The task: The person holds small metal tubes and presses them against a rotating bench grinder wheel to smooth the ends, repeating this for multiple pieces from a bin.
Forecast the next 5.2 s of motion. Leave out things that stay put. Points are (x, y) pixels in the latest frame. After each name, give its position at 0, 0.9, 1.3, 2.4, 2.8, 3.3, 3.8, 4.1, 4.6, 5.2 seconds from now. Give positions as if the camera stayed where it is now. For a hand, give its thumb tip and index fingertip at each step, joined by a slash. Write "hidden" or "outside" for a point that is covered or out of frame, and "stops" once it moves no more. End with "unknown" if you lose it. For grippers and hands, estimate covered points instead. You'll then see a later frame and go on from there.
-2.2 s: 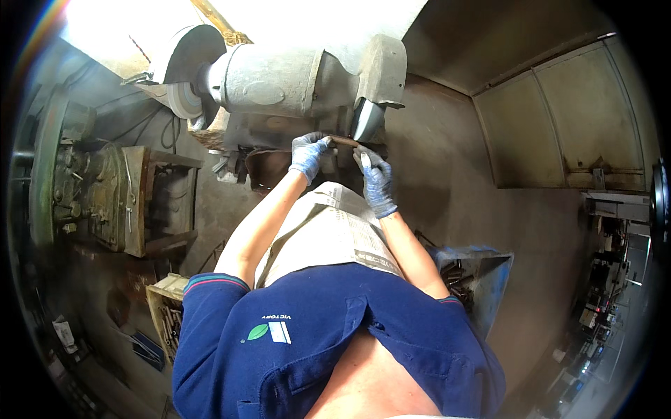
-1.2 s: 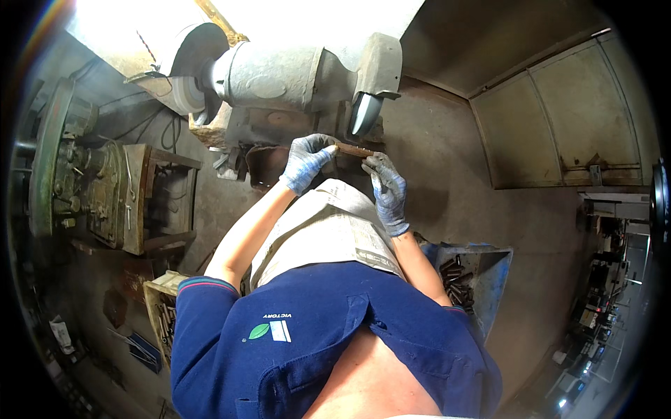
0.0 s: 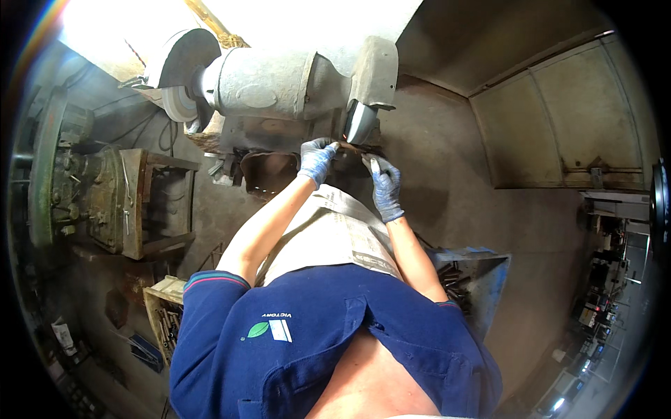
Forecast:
small rusty metal tube: (355, 149) (340, 156) (355, 182) hidden hidden hidden hidden hidden hidden hidden
small rusty metal tube: hidden hidden hidden hidden hidden hidden hidden (179, 307) (261, 227) (333, 199)
left hand: (339, 143)/(341, 145) (318, 158)/(320, 153) (329, 180)/(333, 170) (298, 220)/(299, 212) (195, 292)/(197, 288) (190, 306)/(191, 306) (192, 300)/(192, 298) (179, 310)/(176, 307) (245, 240)/(244, 228) (308, 193)/(315, 195)
right hand: (372, 162)/(367, 158) (357, 182)/(356, 166) (355, 228)/(372, 197) (363, 237)/(365, 227) (343, 214)/(339, 215) (329, 206)/(328, 209) (337, 213)/(337, 213) (346, 215)/(345, 214) (288, 252)/(277, 230) (350, 220)/(348, 207)

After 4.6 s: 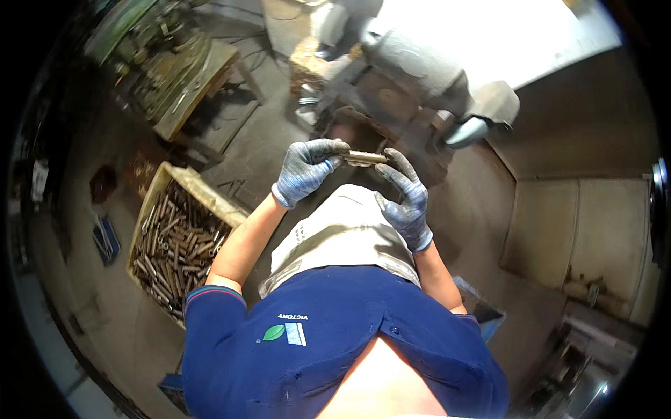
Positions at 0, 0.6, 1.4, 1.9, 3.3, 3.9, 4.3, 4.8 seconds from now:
small rusty metal tube: (365, 157) (427, 176) (442, 166) (447, 160) (431, 145) (441, 159) stops
left hand: (339, 161)/(345, 150) (408, 160)/(409, 166) (425, 154)/(427, 154) (435, 151)/(437, 152) (423, 136)/(424, 137) (426, 140)/(424, 147) (432, 148)/(432, 148) (429, 151)/(430, 150)
right hand: (374, 193)/(381, 167) (434, 198)/(435, 188) (441, 187)/(448, 179) (449, 179)/(454, 172) (435, 162)/(437, 157) (441, 189)/(452, 174) (450, 187)/(455, 175) (445, 183)/(450, 175)

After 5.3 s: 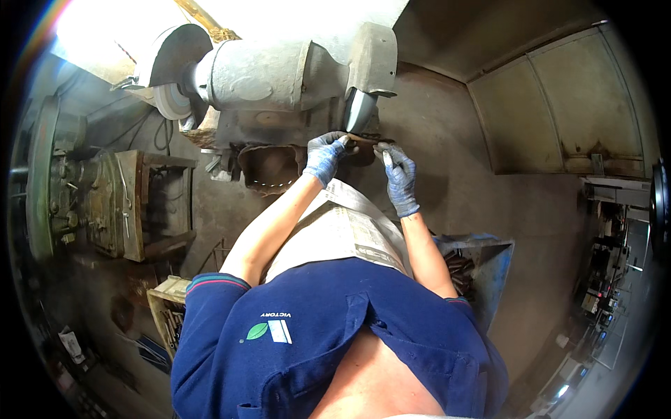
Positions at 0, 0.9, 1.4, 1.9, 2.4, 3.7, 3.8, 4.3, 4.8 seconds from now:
small rusty metal tube: (366, 140) (359, 139) (334, 132) (344, 159) (405, 213) hidden hidden hidden hidden
left hand: (346, 136)/(349, 136) (340, 133)/(343, 134) (318, 131)/(321, 130) (318, 163)/(321, 153) (337, 179)/(341, 173) (198, 295)/(198, 293) (197, 292)/(198, 291) (192, 298)/(192, 298) (185, 264)/(183, 248)
right hand: (383, 153)/(379, 147) (375, 150)/(369, 148) (354, 148)/(348, 145) (352, 197)/(361, 171) (403, 244)/(415, 224) (349, 199)/(347, 193) (353, 202)/(351, 197) (339, 200)/(337, 195) (299, 230)/(286, 215)

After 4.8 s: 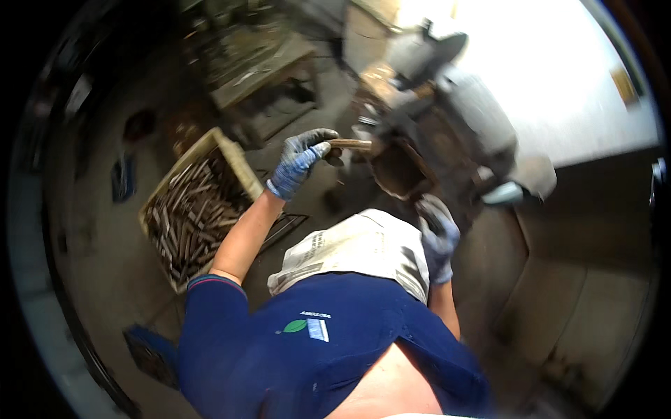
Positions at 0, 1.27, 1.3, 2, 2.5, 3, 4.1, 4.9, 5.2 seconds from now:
small rusty metal tube: (350, 144) (468, 211) (468, 210) (479, 219) (469, 201) (469, 202) (481, 210) (474, 214) (479, 220)
left hand: (328, 145)/(337, 136) (455, 198)/(457, 196) (455, 198)/(457, 196) (470, 205)/(472, 207) (462, 189)/(462, 191) (463, 190)/(463, 193) (473, 193)/(470, 195) (466, 200)/(467, 201) (471, 205)/(472, 206)
right hand: (419, 221)/(423, 204) (464, 233)/(471, 224) (465, 232)/(472, 223) (476, 236)/(481, 231) (469, 220)/(471, 215) (467, 218)/(469, 217) (470, 237)/(484, 226) (468, 233)/(476, 227) (480, 238)/(481, 231)

